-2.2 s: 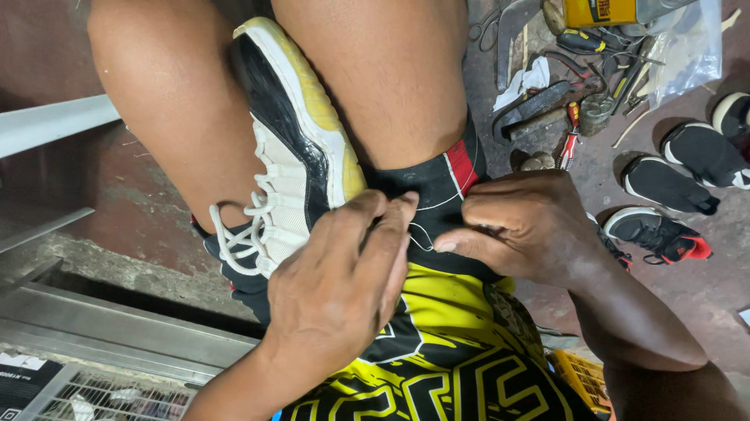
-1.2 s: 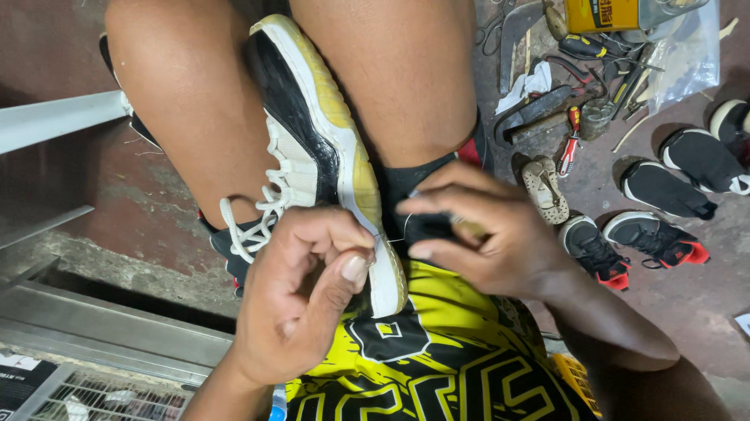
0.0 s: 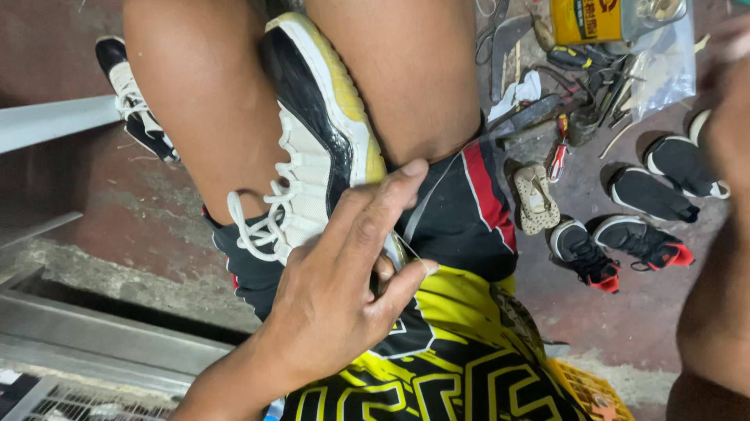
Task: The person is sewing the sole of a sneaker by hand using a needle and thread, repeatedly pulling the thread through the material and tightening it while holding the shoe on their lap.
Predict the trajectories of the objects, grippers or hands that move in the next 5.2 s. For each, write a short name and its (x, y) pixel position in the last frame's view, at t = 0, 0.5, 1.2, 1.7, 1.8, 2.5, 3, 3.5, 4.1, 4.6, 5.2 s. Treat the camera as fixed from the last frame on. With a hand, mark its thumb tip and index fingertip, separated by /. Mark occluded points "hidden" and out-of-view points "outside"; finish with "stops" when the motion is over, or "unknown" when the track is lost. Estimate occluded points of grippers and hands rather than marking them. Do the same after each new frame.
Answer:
white and black sneaker with yellowed sole: (334, 161) (342, 151) (336, 169) (340, 160) (343, 165) (340, 179) (330, 170) (329, 170) (327, 170) (338, 177) (312, 184)
stitching awl with hooked needle: hidden hidden (425, 225) (425, 225) (428, 228) (428, 233) (477, 239) (509, 203) (513, 198) (449, 192) (499, 172)
white sewing thread: (412, 240) (418, 218) (407, 218) (420, 214) (424, 216) (414, 228) (413, 222) (430, 226) (435, 216) (405, 229) (396, 218)
left hand: (427, 271)/(407, 163) (393, 268)/(399, 226) (322, 273)/(316, 283) (245, 289)/(238, 304) (244, 283)/(234, 304) (344, 275)/(341, 263) (324, 260)/(337, 257) (327, 277)/(321, 249) (332, 277)/(340, 263) (339, 282)/(344, 257) (310, 289)/(308, 220)
right hand: (634, 130)/(619, 105) (449, 237)/(431, 206) (378, 273)/(398, 170) (382, 266)/(404, 167) (385, 262)/(410, 166) (385, 267)/(405, 174) (437, 276)/(441, 163) (454, 200)/(468, 202) (496, 205)/(492, 229) (422, 197)/(431, 217) (507, 188)/(481, 165)

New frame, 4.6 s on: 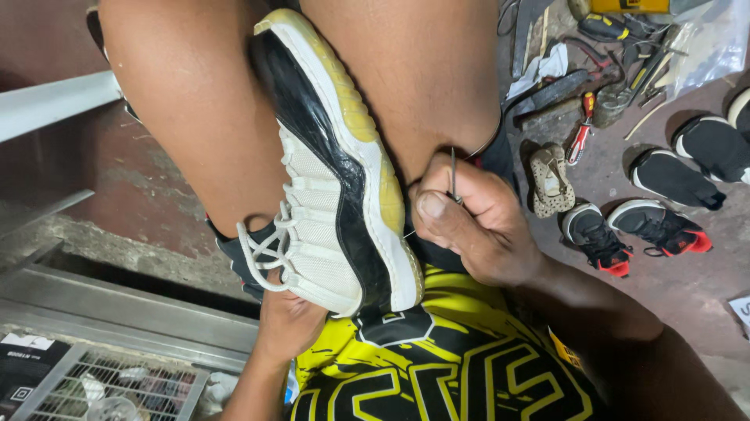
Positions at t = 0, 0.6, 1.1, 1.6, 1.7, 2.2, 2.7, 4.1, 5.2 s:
white and black sneaker with yellowed sole: (342, 173) (316, 183) (315, 203) (314, 190) (316, 186) (324, 172) (334, 174) (343, 188) (344, 161)
stitching awl with hooked needle: (456, 196) (509, 176) (394, 276) (395, 268) (399, 265) (396, 243) (388, 243) (461, 221) (460, 217)
white sewing thread: (410, 234) (400, 221) (389, 240) (386, 220) (385, 209) (397, 176) (406, 174) (254, 311) (440, 150)
left hand: (342, 280)/(348, 254) (313, 289)/(311, 218) (293, 302)/(310, 215) (307, 294)/(309, 210) (316, 293)/(309, 209) (348, 284)/(341, 230) (360, 291)/(352, 253) (234, 218)/(206, 209) (301, 261)/(317, 271)
right hand: (428, 201)/(436, 221) (516, 193)/(490, 168) (406, 281)/(376, 261) (406, 276)/(367, 252) (411, 274)/(371, 251) (442, 273)/(399, 233) (418, 258)/(395, 235) (443, 225)/(439, 222) (428, 226)/(411, 213)

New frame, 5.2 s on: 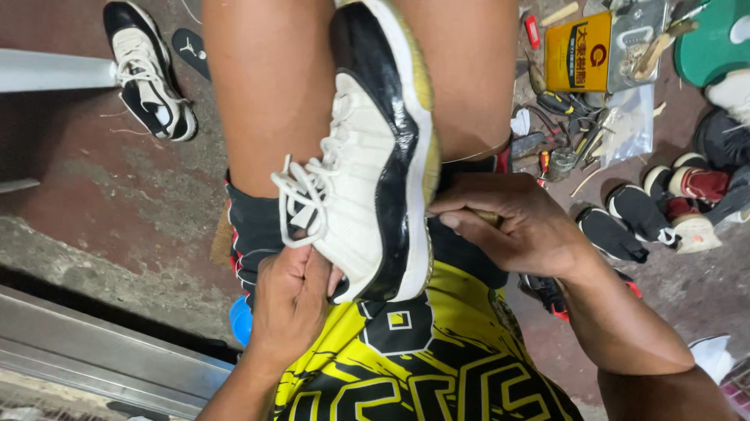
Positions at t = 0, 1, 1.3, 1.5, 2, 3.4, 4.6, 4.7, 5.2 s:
white and black sneaker with yellowed sole: (377, 158) (368, 156) (371, 157) (395, 149) (386, 149) (392, 119) (359, 175) (359, 175) (368, 174)
stitching awl with hooked needle: (480, 216) (440, 216) (477, 212) (501, 209) hidden hidden (459, 217) (458, 218) (449, 219)
white sewing thread: (463, 159) (451, 175) (460, 168) (478, 163) hidden (321, 241) (432, 221) (432, 223) (436, 213)
left hand: (320, 251)/(330, 266) (334, 233)/(329, 196) (359, 245)/(363, 224) (380, 267)/(382, 248) (326, 237)/(343, 227) (295, 262)/(307, 272) (345, 227)/(337, 194) (344, 224)/(336, 193) (358, 238)/(338, 181)
right hand: (450, 224)/(435, 211) (445, 224)/(436, 211) (441, 233)/(455, 197) (346, 295)/(354, 254) (372, 263)/(357, 225) (323, 207)/(335, 185) (465, 229)/(467, 220) (464, 230)/(465, 221) (457, 228)/(452, 208)

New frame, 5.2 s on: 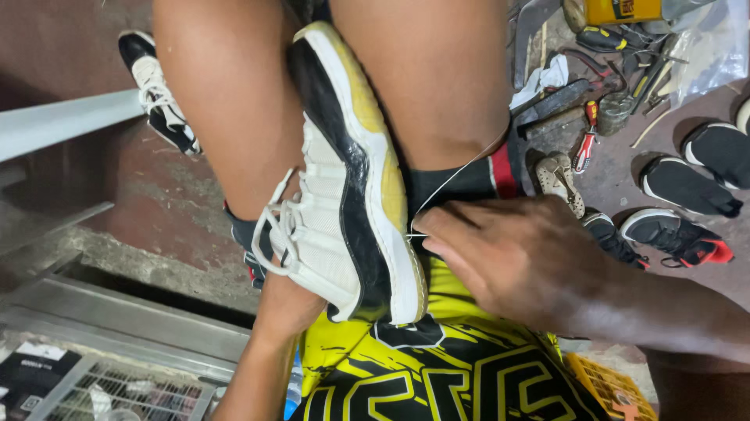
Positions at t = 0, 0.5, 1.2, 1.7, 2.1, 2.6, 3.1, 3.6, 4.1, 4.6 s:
white and black sneaker with yellowed sole: (349, 181) (355, 181) (348, 174) (350, 167) (329, 168) (305, 165) (363, 154) (341, 185) (343, 190) (348, 184)
stitching awl with hooked needle: (420, 236) (464, 228) (527, 216) (468, 243) (525, 230) (513, 221) (502, 212) (491, 204) (435, 231) (437, 228)
white sewing thread: (417, 222) (432, 212) (440, 217) (432, 213) (445, 241) (401, 212) (436, 199) (438, 210) (419, 225) (420, 214)
left hand: (344, 249)/(319, 192) (345, 266)/(332, 221) (351, 279)/(330, 261) (420, 242)/(418, 229) (385, 262)/(397, 185) (384, 283)/(337, 184) (455, 260)/(421, 138) (306, 304)/(319, 298) (328, 268)/(333, 273) (256, 271)/(248, 277)
right hand: (429, 246)/(423, 224) (416, 248)/(459, 236) (481, 224)/(547, 218) (452, 280)/(486, 230) (476, 251)/(476, 245) (497, 164)/(501, 141) (592, 183)/(584, 142) (491, 205)/(460, 172) (387, 280)/(407, 170) (393, 275)/(413, 159)

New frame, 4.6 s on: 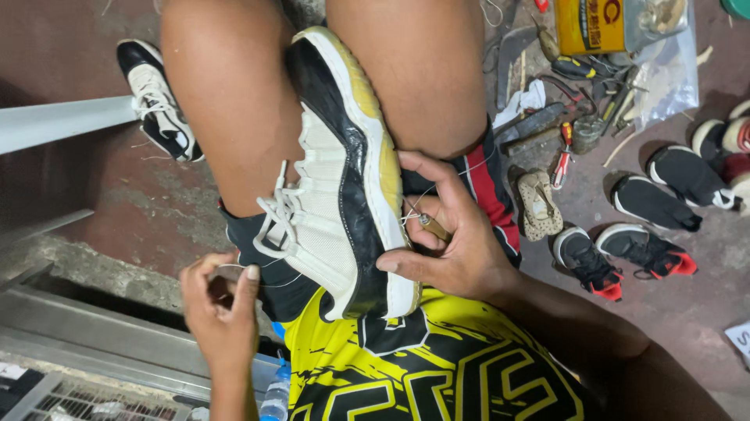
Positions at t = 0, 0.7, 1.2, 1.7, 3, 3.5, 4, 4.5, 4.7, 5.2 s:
white and black sneaker with yellowed sole: (346, 181) (345, 171) (341, 179) (345, 189) (324, 199) (334, 187) (348, 185) (357, 184) (362, 181) (350, 178)
stitching awl with hooked needle: (429, 223) (448, 199) (525, 165) (443, 179) (414, 247) (410, 229) (432, 224) (455, 220) (466, 218) (454, 210)
white sewing thread: (412, 213) (414, 213) (453, 196) (409, 218) (394, 245) (395, 227) (328, 254) (280, 273) (271, 272) (264, 263)
left hand: (251, 271)/(244, 277) (327, 256)/(334, 245) (329, 269)/(335, 252) (333, 286)/(334, 260) (324, 284)/(312, 201) (354, 288)/(351, 240) (367, 286)/(364, 257) (230, 284)/(248, 290) (233, 286)/(216, 269) (250, 308)/(266, 310)
right hand: (388, 267)/(406, 160) (417, 254)/(424, 172) (512, 169)/(495, 195) (425, 188)/(428, 208) (412, 251)/(385, 230) (448, 267)/(409, 214) (397, 232)/(408, 229) (426, 219)/(421, 210) (436, 215)/(428, 207) (428, 217)/(418, 206)

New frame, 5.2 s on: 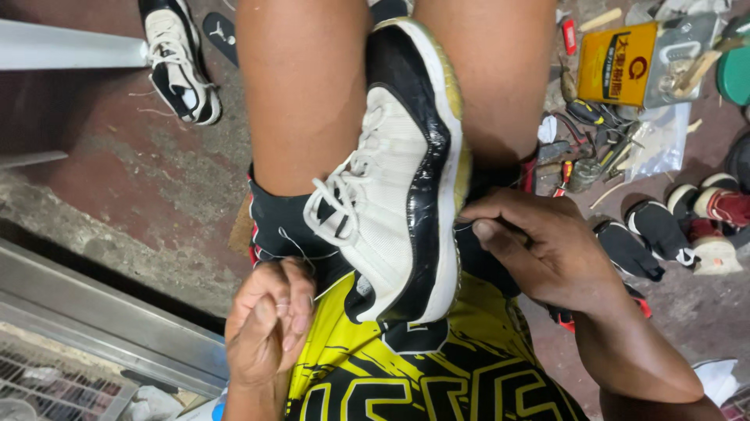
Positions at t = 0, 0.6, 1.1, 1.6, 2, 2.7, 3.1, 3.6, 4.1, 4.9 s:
white and black sneaker with yellowed sole: (404, 178) (395, 183) (394, 177) (395, 180) (398, 181) (394, 180) (394, 185) (400, 176) (431, 157) (434, 154)
stitching awl with hooked needle: (506, 227) (460, 227) (456, 229) hidden hidden (454, 227) (479, 224) (524, 227) (510, 254) (517, 255)
white sewing thread: (299, 249) (445, 230) (443, 232) hidden hidden hidden (462, 228) (476, 226) (472, 211) (472, 249)
left hand: (279, 294)/(294, 299) (363, 253)/(372, 246) (373, 242)/(369, 200) (356, 252)/(362, 235) (369, 254)/(378, 243) (365, 258)/(376, 240) (359, 263)/(366, 246) (335, 254)/(327, 238) (462, 222)/(466, 215) (483, 270)/(514, 163)
right hand: (478, 230)/(469, 218) (468, 235)/(461, 218) (469, 236)/(465, 226) (453, 242)/(476, 239) (450, 241)/(509, 237) (454, 244)/(483, 241) (468, 244)/(525, 237) (509, 236)/(548, 235) (475, 273)/(473, 231) (462, 264)/(464, 235)

